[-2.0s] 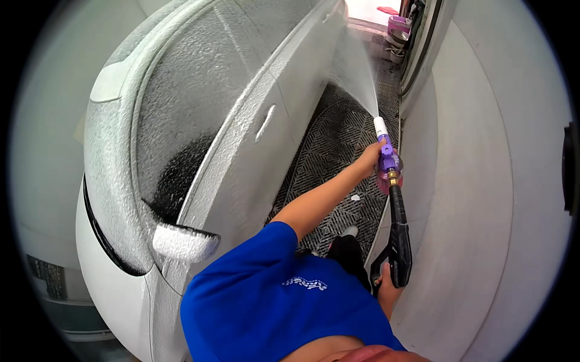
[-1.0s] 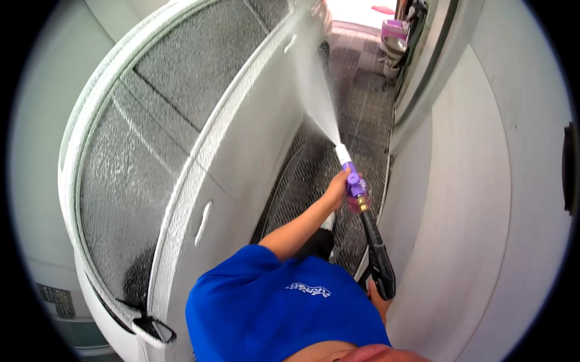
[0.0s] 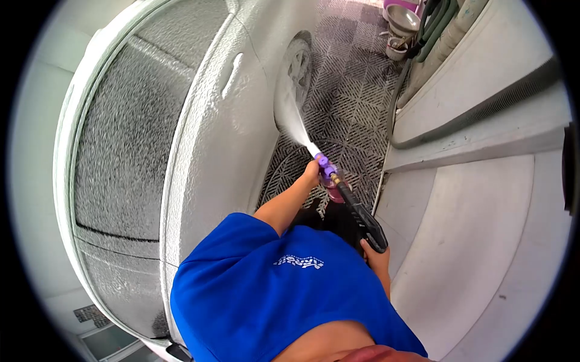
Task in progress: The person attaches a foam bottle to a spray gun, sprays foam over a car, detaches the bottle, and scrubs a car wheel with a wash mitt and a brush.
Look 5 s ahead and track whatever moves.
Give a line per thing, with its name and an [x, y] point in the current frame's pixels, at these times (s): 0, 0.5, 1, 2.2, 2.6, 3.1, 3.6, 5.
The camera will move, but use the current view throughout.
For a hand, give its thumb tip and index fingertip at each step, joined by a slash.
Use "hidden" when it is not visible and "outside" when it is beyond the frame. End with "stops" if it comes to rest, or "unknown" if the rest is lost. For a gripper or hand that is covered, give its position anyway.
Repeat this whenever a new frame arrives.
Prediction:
black pressure spray gun: [366, 223] [389, 178] [398, 104] outside outside outside outside outside
purple-topped foam bottle: [328, 172] [363, 133] [360, 50] outside outside outside outside outside
black pressure hose: [290, 158] [303, 127] hidden hidden outside outside outside outside
left hand: [321, 158]/[329, 160] [358, 116]/[364, 124] [353, 37]/[362, 43] outside outside outside outside outside
right hand: [365, 240]/[367, 245] [383, 195]/[385, 203] [396, 119]/[398, 121] outside outside outside outside outside

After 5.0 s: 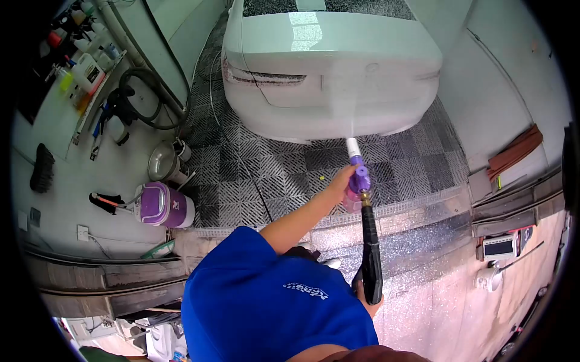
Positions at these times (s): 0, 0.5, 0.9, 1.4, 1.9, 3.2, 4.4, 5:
black pressure spray gun: [371, 258] [390, 213] [473, 215] [491, 205] [488, 182] [504, 130] [483, 87] [472, 73]
purple-topped foam bottle: [359, 180] [353, 123] [464, 139] [483, 141] [451, 165] [487, 104] [461, 80] [452, 63]
black pressure hose: [249, 176] [255, 154] [341, 159] [407, 164] [459, 156] [477, 108] hidden hidden
left hand: [357, 165]/[365, 170] [346, 105]/[354, 107] [468, 126]/[469, 127] [484, 132]/[482, 130] [444, 157]/[445, 157] [484, 97]/[484, 100] [457, 74]/[457, 77] [448, 59]/[450, 61]
right hand: [358, 283]/[364, 284] [383, 241]/[391, 237] [465, 235]/[467, 233] [489, 224]/[489, 224] [496, 191]/[495, 191] [509, 136]/[509, 136] [488, 90]/[487, 92] [476, 75]/[476, 78]

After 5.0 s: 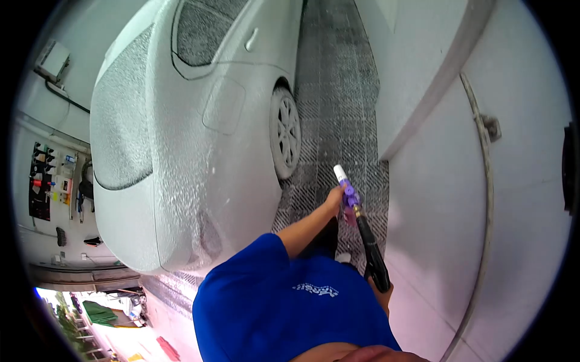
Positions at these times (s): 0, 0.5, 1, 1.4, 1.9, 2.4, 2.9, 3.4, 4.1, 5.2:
black pressure spray gun: [373, 257] [365, 149] [377, 90] [362, 80] [356, 24] [350, 12] [348, 16] [356, 37] [383, 104] [350, 289]
purple-topped foam bottle: [349, 198] [310, 70] [346, 68] [334, 72] [340, 12] [341, 4] [336, 2] [336, 15] [341, 77] [406, 220]
black pressure hose: hidden hidden hidden hidden [359, 36] [351, 24] [349, 26] hidden hidden hidden
left hand: [346, 184]/[352, 189] [298, 60]/[307, 61] [339, 58]/[344, 61] [329, 65]/[335, 67] [336, 7]/[341, 10] outside/[341, 1] outside [330, 10]/[334, 13] [328, 72]/[335, 73] [405, 195]/[416, 201]
right hand: [370, 278]/[374, 277] [368, 167]/[371, 164] [378, 100]/[381, 105] [365, 86]/[368, 92] [355, 28]/[356, 30] [348, 15]/[349, 19] [346, 18]/[346, 21] [356, 40]/[358, 43] [394, 112]/[397, 115] [331, 311]/[342, 314]

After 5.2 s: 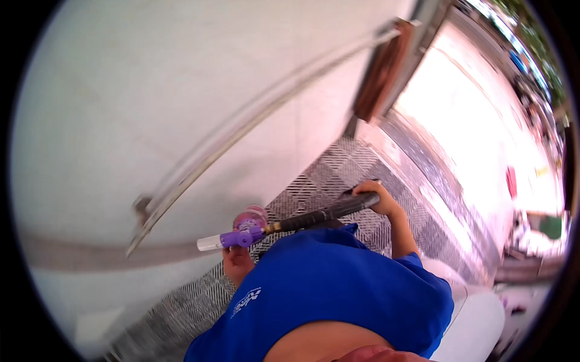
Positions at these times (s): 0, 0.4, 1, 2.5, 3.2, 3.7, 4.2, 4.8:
black pressure spray gun: [333, 211] [421, 171] [494, 165] [539, 274] hidden hidden hidden hidden
purple-topped foam bottle: [246, 230] [362, 121] [483, 117] [541, 272] hidden hidden hidden hidden
black pressure hose: hidden [418, 192] [486, 176] hidden hidden hidden hidden hidden
left hand: [230, 250]/[227, 235] [372, 129]/[357, 102] [490, 120]/[490, 114] [543, 269]/[544, 273] unknown
right hand: [363, 201]/[356, 194] [434, 185]/[437, 175] [490, 175]/[492, 175] [541, 274]/[542, 270] unknown

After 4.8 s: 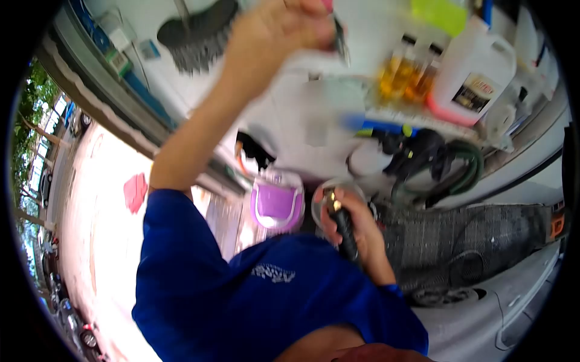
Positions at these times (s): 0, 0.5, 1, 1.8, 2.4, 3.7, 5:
black pressure spray gun: [344, 228] [281, 236] [170, 257] [126, 193] [113, 185] [72, 224] [102, 249]
small black spray nozzle: [339, 38] [222, 201] [125, 246] [101, 193] [95, 146] [69, 224] [91, 250]
black pressure hose: hidden hidden hidden hidden hidden [86, 189] [95, 212]
left hand: [320, 16]/[321, 8] [213, 200]/[218, 190] [127, 249]/[122, 242] [98, 186]/[105, 188] [113, 202]/[119, 195] [98, 168]/[99, 171] [93, 188]/[94, 187]
right hand: [339, 187]/[317, 199] [239, 207]/[232, 223] [131, 245]/[135, 257] [125, 193]/[125, 191] [96, 182]/[99, 180] [71, 223]/[71, 222] [97, 241]/[98, 239]

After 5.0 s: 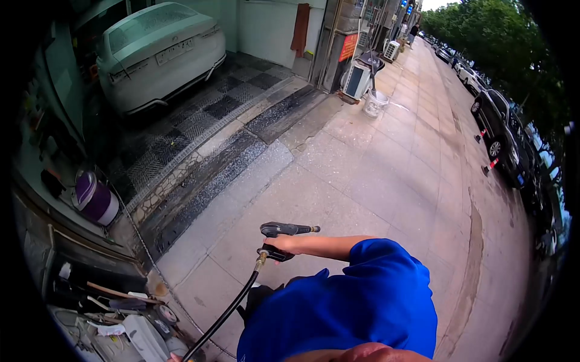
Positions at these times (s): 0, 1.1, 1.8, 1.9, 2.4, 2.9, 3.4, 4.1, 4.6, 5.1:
black pressure spray gun: [279, 232] [105, 100] [66, 107] [64, 107] [47, 127] [50, 132] [53, 129] stops
small black spray nozzle: [316, 229] [112, 72] [41, 110] [43, 110] [35, 128] hidden hidden hidden hidden hidden
black pressure hose: [227, 312] [94, 111] [69, 96] [66, 94] [68, 104] [65, 117] [66, 128] stops
purple mini washer lid: [85, 190] [85, 190] [85, 190] [85, 190] [85, 190] [85, 190] [89, 162] [90, 162] [82, 166] [79, 169]
left hand: [167, 345]/[165, 343] [108, 119]/[100, 119] [73, 100]/[77, 104] [71, 100]/[75, 101] [81, 110]/[83, 114] [91, 141]/[89, 146] [88, 144]/[85, 149] [72, 157]/[68, 159] [74, 157]/[73, 157] [99, 162]/[100, 163]
right hand: [258, 238]/[266, 248] [101, 97]/[97, 97] [75, 96]/[76, 97] [73, 96]/[72, 96] [55, 115]/[54, 114] [57, 126]/[55, 125] [89, 138]/[84, 141] [90, 141]/[84, 144] [74, 144]/[71, 145] [70, 143]/[66, 144]

